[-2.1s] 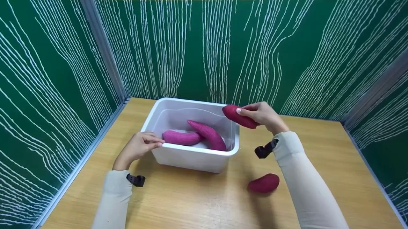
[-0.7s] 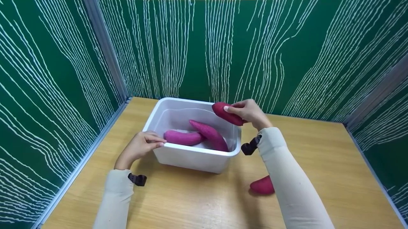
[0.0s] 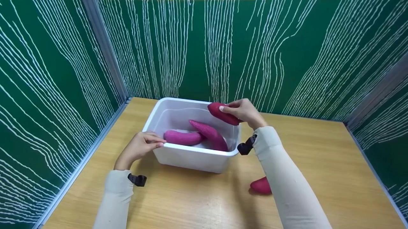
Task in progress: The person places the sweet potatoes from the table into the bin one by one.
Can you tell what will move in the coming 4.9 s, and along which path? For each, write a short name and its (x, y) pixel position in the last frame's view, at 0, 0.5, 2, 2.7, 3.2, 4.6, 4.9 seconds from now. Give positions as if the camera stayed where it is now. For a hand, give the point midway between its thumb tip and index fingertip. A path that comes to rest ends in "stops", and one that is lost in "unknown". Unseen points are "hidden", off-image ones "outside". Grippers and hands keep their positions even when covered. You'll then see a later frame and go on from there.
dark red oblong sweet potato: (223, 114) (221, 114) (198, 142) stops
right hand: (230, 107) (227, 108) (226, 109) (227, 110) (231, 110) (256, 123) (260, 130)

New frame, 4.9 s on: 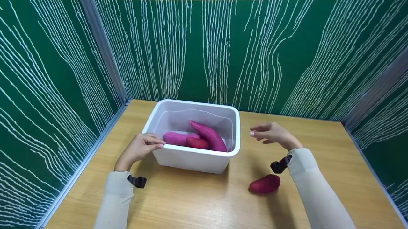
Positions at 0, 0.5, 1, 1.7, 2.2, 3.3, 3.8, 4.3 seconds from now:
right hand: (258, 130) (261, 142) (264, 157) (271, 171) (271, 177) (273, 181) stops

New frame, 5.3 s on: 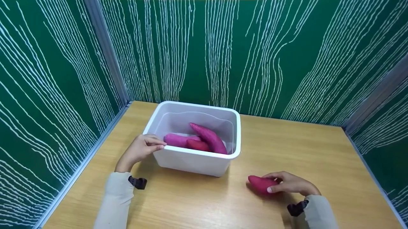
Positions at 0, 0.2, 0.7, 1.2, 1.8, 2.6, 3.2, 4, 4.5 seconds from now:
dark red curved sweet potato: (264, 185) (266, 181) (266, 171) (265, 163) (262, 151) (257, 137) (250, 128) (238, 119) (231, 116)
right hand: (271, 182) (273, 178) (274, 167) (274, 159) (271, 148) (266, 134) (257, 124) (245, 116) (238, 113)

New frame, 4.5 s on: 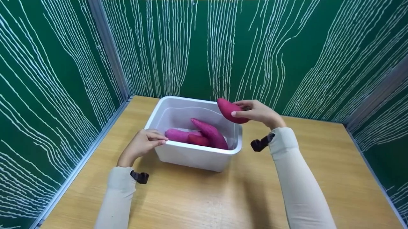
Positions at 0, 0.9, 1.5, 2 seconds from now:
dark red curved sweet potato: (233, 111) (223, 110) (222, 109) (220, 109)
right hand: (240, 108) (230, 107) stops

